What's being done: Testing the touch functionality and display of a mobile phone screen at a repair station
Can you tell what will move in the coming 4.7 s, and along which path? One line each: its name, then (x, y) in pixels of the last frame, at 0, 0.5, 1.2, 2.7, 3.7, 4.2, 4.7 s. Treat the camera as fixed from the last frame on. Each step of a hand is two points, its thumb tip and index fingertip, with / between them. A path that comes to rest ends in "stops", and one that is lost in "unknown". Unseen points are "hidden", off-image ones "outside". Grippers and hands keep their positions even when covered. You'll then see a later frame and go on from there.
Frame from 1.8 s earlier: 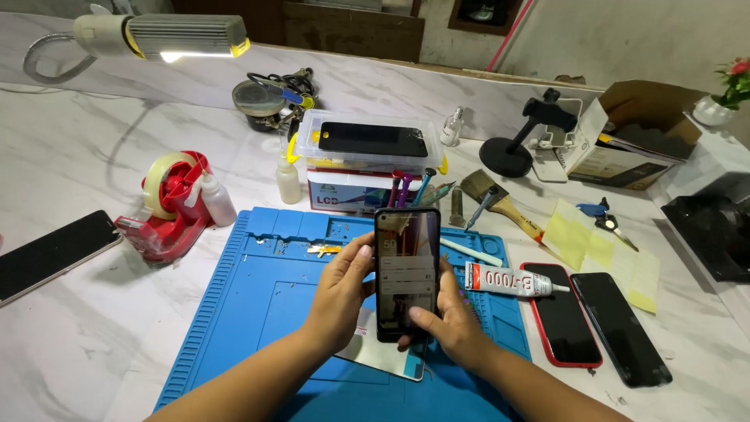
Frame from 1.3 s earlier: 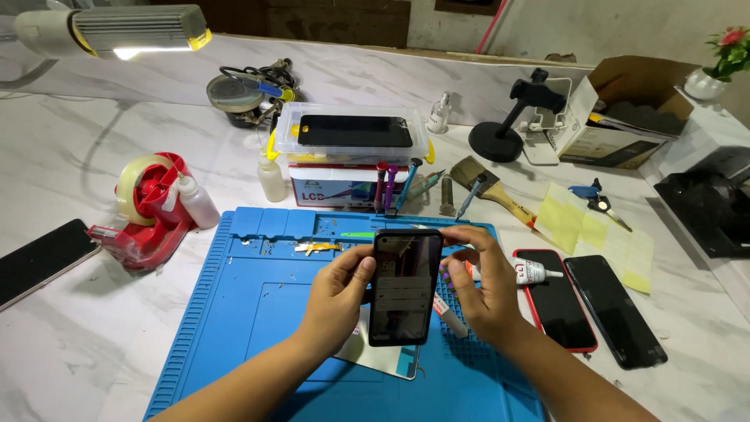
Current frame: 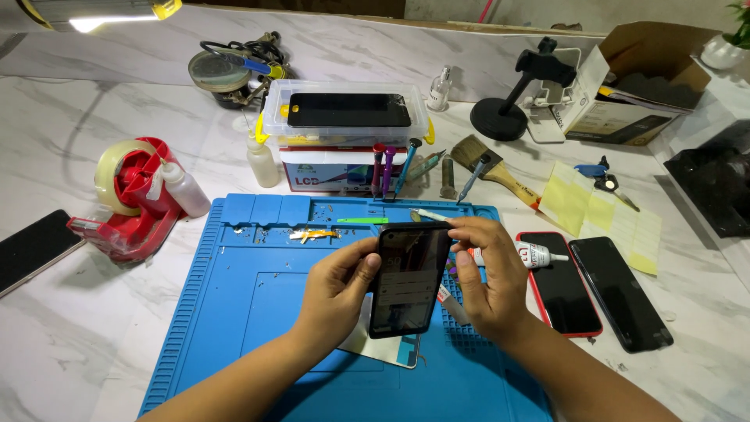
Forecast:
black smartphone with punch-hole display: (409, 280) (410, 282) (397, 278) (386, 312) stops
smartphone in red case: (559, 284) (559, 284) (559, 284) (677, 296) (501, 333) (511, 330) (518, 346)
left hand: (375, 261)/(383, 243) (378, 263)/(390, 244) (365, 246)/(378, 236) (383, 371)/(372, 317) (384, 371)/(376, 315) (381, 365)/(377, 309) (384, 371)/(380, 318)
right hand: (464, 252)/(451, 237) (478, 250)/(455, 241) (402, 310)/(418, 227) (683, 338)/(720, 272) (473, 407)/(552, 305) (521, 361)/(531, 309) (494, 370)/(527, 313)

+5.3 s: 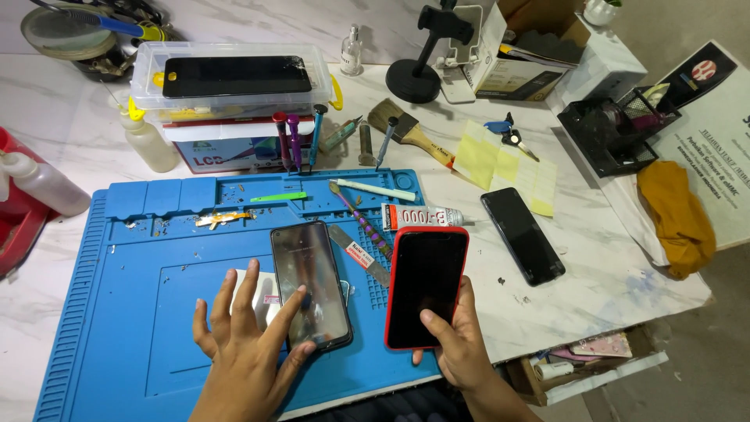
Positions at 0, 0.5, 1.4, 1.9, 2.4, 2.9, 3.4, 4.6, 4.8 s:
smartphone in red case: (427, 288) (426, 286) (425, 306) (374, 338) (372, 339) (373, 341) (375, 340) (388, 350) (393, 354)
left hand: (311, 345)/(305, 294) (316, 347)/(307, 296) (314, 347)/(308, 297) (341, 365)/(331, 313) (352, 377)/(342, 315) (354, 382)/(344, 316) (358, 409)/(355, 356) outside/(344, 342) outside/(342, 342)
right hand: (423, 313)/(441, 269) (439, 315)/(444, 269) (444, 306)/(440, 263) (401, 333)/(387, 294) (404, 330)/(380, 301) (408, 331)/(385, 308) (409, 327)/(384, 303) (430, 297)/(385, 294) (422, 286)/(378, 305)

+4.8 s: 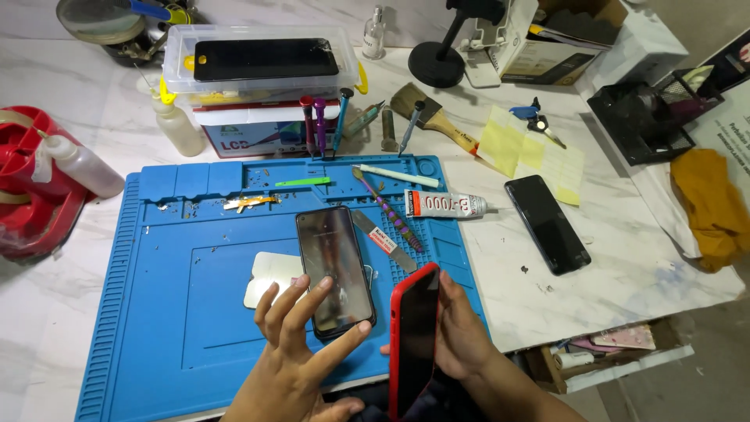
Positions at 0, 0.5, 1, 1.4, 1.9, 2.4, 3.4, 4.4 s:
smartphone in red case: (414, 339) (399, 321) (395, 322) (389, 315) (388, 314) (389, 315) (389, 317) (407, 308)
left hand: (359, 407)/(367, 325) outside/(372, 322) (380, 411)/(376, 329) (389, 402)/(354, 323) (376, 400)/(360, 313) (379, 392)/(369, 327) (373, 419)/(382, 341) (352, 291)/(353, 248)
right hand: (444, 273)/(399, 290) (420, 303)/(408, 260) (407, 313)/(407, 264) (412, 375)/(404, 273) (411, 375)/(405, 273) (413, 376)/(404, 277) (414, 377)/(408, 276) (427, 380)/(423, 269)

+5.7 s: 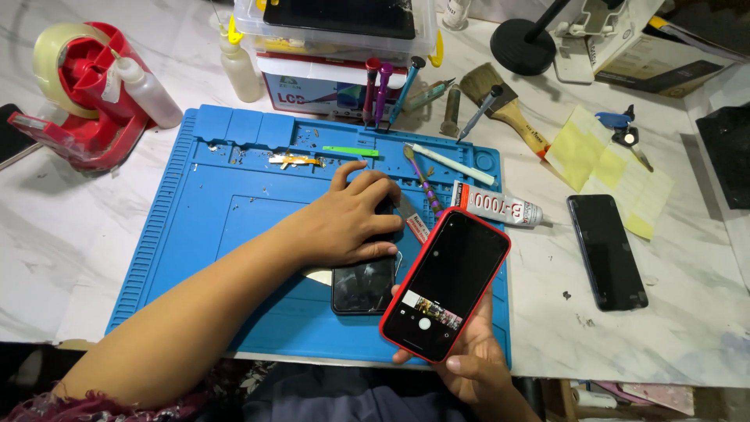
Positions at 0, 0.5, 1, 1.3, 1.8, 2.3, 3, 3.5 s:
smartphone in red case: (445, 285) (445, 293) (444, 299) (388, 302) (365, 327) (370, 352) (360, 329) (396, 303)
left hand: (400, 252)/(388, 234) (390, 247)/(410, 219) (343, 281)/(347, 261) (312, 262)/(319, 248) (307, 261)/(313, 249) (282, 370)/(300, 308) outside/(322, 364) (266, 387)/(318, 302)
right hand: (446, 363)/(470, 262) (444, 362)/(477, 262) (433, 356)/(481, 267) (382, 368)/(425, 250) (347, 396)/(397, 276) outside/(408, 298) (353, 418)/(402, 278) (427, 261)/(407, 253)

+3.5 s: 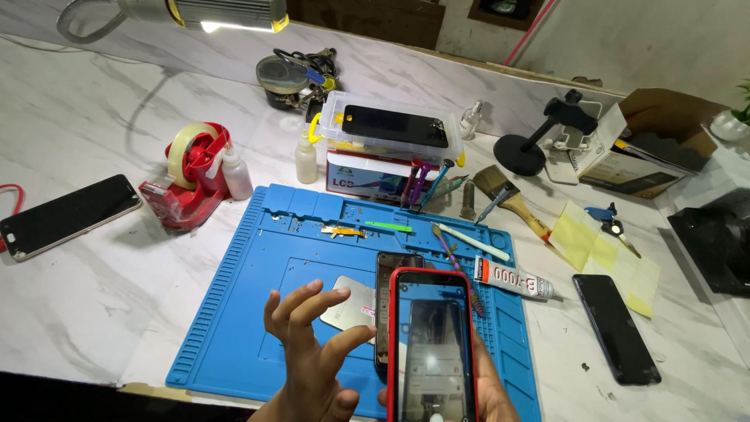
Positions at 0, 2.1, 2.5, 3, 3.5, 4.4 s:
smartphone in red case: (431, 351) (343, 352) (349, 362) (349, 364) (341, 361) (350, 362)
left hand: (347, 396)/(374, 338) (320, 406)/(330, 313) (329, 413)/(341, 324) (327, 421)/(338, 324) (325, 416)/(332, 317) (337, 413)/(336, 319)

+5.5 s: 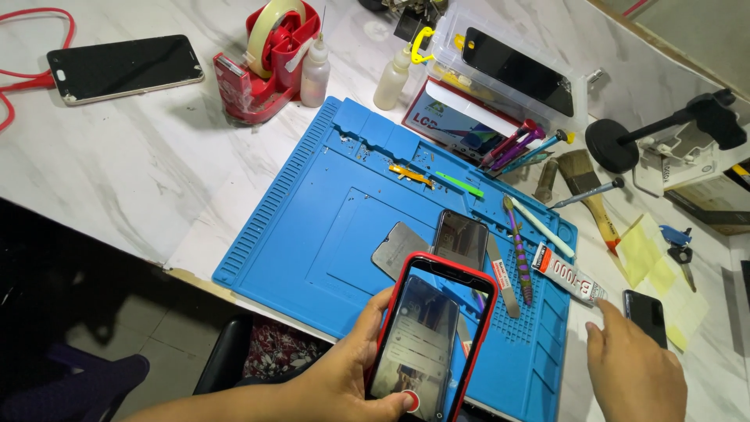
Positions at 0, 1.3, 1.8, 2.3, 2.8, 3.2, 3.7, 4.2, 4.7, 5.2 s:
smartphone in red case: (431, 340) (437, 337) (428, 335) (429, 341) (411, 356) (404, 358) (406, 341) (411, 338) (414, 345) (413, 346)
left hand: (415, 394)/(415, 287) (428, 388)/(420, 288) (418, 387)/(407, 281) (421, 391)/(408, 285) (402, 405)/(395, 293) (395, 408)/(390, 293) (401, 384)/(391, 281) (402, 383)/(397, 282) (405, 404)/(401, 291) (406, 397)/(397, 288)
right hand: (583, 330)/(592, 304) (468, 382)/(462, 357) (469, 374)/(464, 347) (417, 320)/(465, 254) (437, 278)/(468, 238) (434, 269)/(464, 239) (459, 331)/(450, 316) (452, 338)/(437, 325) (459, 325)/(451, 302) (512, 289)/(531, 249)

